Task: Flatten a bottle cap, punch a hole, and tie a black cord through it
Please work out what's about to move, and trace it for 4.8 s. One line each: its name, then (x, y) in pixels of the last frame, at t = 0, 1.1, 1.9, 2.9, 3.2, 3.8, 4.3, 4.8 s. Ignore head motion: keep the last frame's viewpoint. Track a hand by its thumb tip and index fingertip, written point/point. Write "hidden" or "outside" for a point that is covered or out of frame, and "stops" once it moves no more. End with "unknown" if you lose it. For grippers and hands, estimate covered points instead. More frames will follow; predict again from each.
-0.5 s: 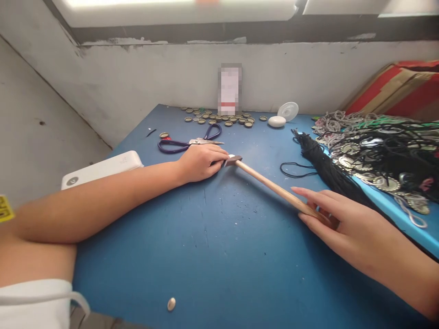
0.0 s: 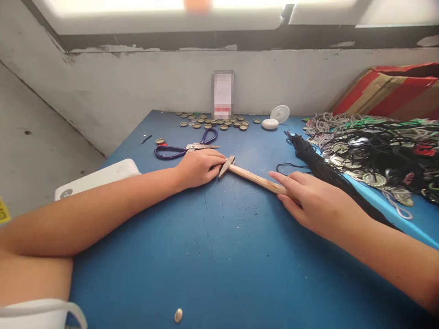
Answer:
small hammer with wooden handle: (259, 181) (275, 171) (273, 175) (274, 173) (295, 137) (264, 176) stops
right hand: (282, 192)/(270, 176) (294, 192)/(278, 168) (290, 197)/(278, 170) (295, 193)/(286, 181) (308, 189)/(308, 152) (289, 200)/(274, 178) stops

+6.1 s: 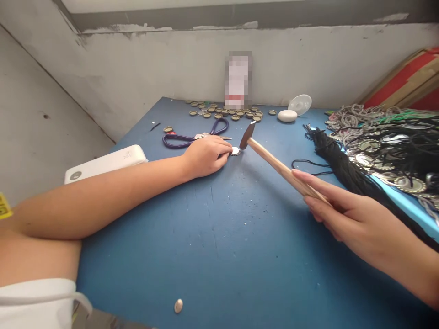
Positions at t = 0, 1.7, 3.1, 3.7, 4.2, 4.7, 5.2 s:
small hammer with wooden handle: hidden hidden (288, 158) (281, 172) (280, 172) (281, 174) (317, 132)

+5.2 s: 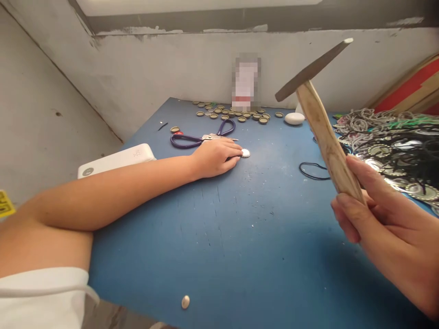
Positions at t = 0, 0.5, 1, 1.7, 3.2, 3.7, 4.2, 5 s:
small hammer with wooden handle: (324, 135) (308, 148) (290, 170) (313, 145) (291, 174) (289, 174) (289, 175) (288, 177)
right hand: (332, 199)/(333, 161) (329, 199)/(325, 165) (315, 203)/(303, 177) (331, 195)/(330, 161) (313, 204)/(302, 181) (312, 205)/(297, 180) unknown

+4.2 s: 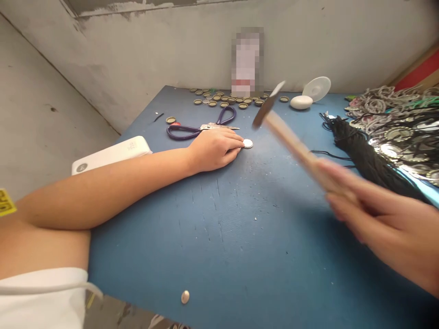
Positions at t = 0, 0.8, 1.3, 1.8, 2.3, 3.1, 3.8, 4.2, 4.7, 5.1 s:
small hammer with wooden handle: (294, 165) (293, 168) (292, 166) (304, 147) (310, 141) (309, 146) (315, 142) (297, 163) (297, 164) (303, 164)

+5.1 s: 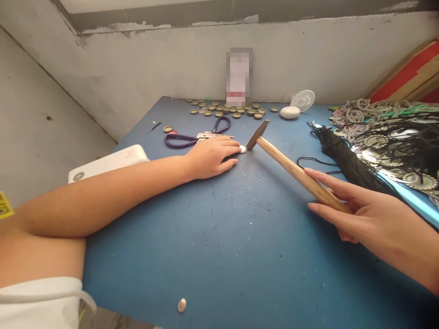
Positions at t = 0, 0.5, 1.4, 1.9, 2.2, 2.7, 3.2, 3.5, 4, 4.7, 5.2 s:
small hammer with wooden handle: (294, 169) (302, 169) (283, 171) (285, 167) (286, 166) (284, 171) (288, 164) (290, 159) (288, 167) stops
left hand: (236, 160)/(244, 153) (234, 159)/(243, 153) (232, 153)/(241, 155) (232, 153)/(243, 155) (232, 153)/(242, 155) (231, 155)/(239, 154) (223, 152)/(242, 154) stops
right hand: (311, 203)/(307, 178) (318, 195)/(314, 174) (312, 203)/(299, 176) (317, 203)/(301, 175) (319, 203)/(303, 177) (312, 204)/(295, 179) unknown

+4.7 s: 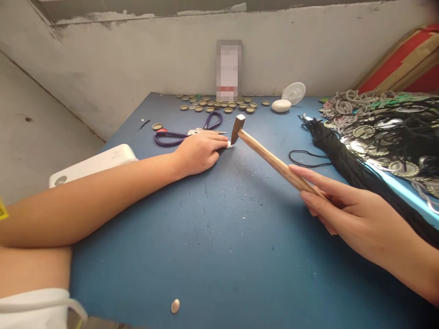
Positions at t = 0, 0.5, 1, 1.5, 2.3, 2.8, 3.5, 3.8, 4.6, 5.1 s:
small hammer with wooden handle: (276, 163) (276, 161) (268, 166) (272, 165) (273, 165) (272, 163) (275, 162) (271, 167) (273, 167) (284, 150)
right hand: (299, 191)/(287, 170) (300, 188)/(290, 167) (299, 197)/(281, 175) (299, 195)/(285, 172) (303, 195)/(286, 172) (305, 194)/(286, 170) (305, 194)/(295, 168) (301, 200)/(285, 174) (297, 196)/(285, 175) (312, 192)/(305, 161)

